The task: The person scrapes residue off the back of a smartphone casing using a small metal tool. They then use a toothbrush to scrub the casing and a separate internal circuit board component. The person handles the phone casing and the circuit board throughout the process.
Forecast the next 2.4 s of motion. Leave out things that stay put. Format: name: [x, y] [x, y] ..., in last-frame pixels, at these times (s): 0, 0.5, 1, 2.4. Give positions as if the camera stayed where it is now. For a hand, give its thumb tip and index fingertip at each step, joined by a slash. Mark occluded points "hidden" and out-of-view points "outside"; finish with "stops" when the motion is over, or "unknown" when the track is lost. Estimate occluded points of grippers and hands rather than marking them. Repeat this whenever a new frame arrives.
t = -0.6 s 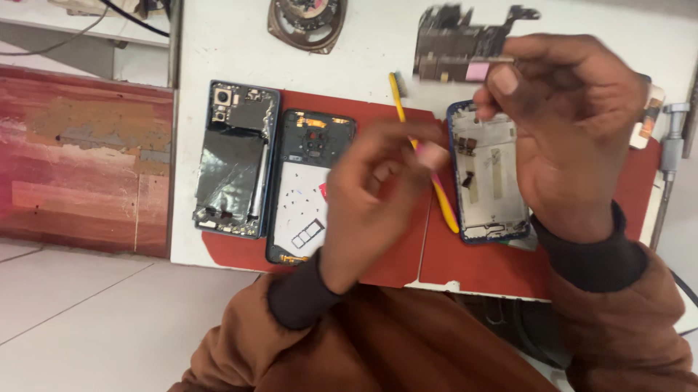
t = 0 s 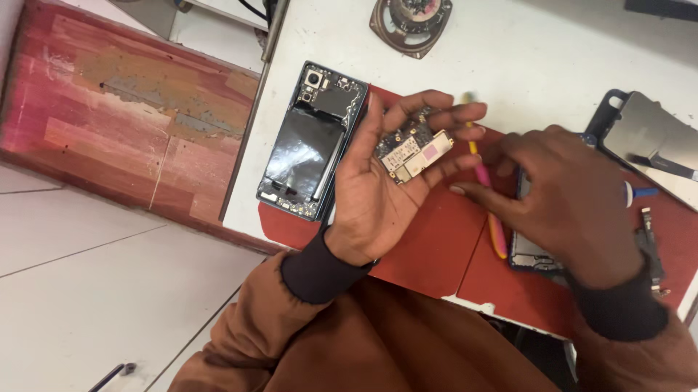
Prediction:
small phone circuit board: [412, 147] [386, 145] [384, 130] [374, 116]
yellow and pink toothbrush: [483, 179] [480, 156] [426, 190] [431, 180]
left hand: [367, 101]/[440, 110] [340, 85]/[387, 130] [326, 73]/[389, 121] [301, 65]/[416, 40]
right hand: [472, 177]/[502, 167] [497, 168]/[482, 146] [445, 197]/[415, 171] [437, 196]/[410, 169]

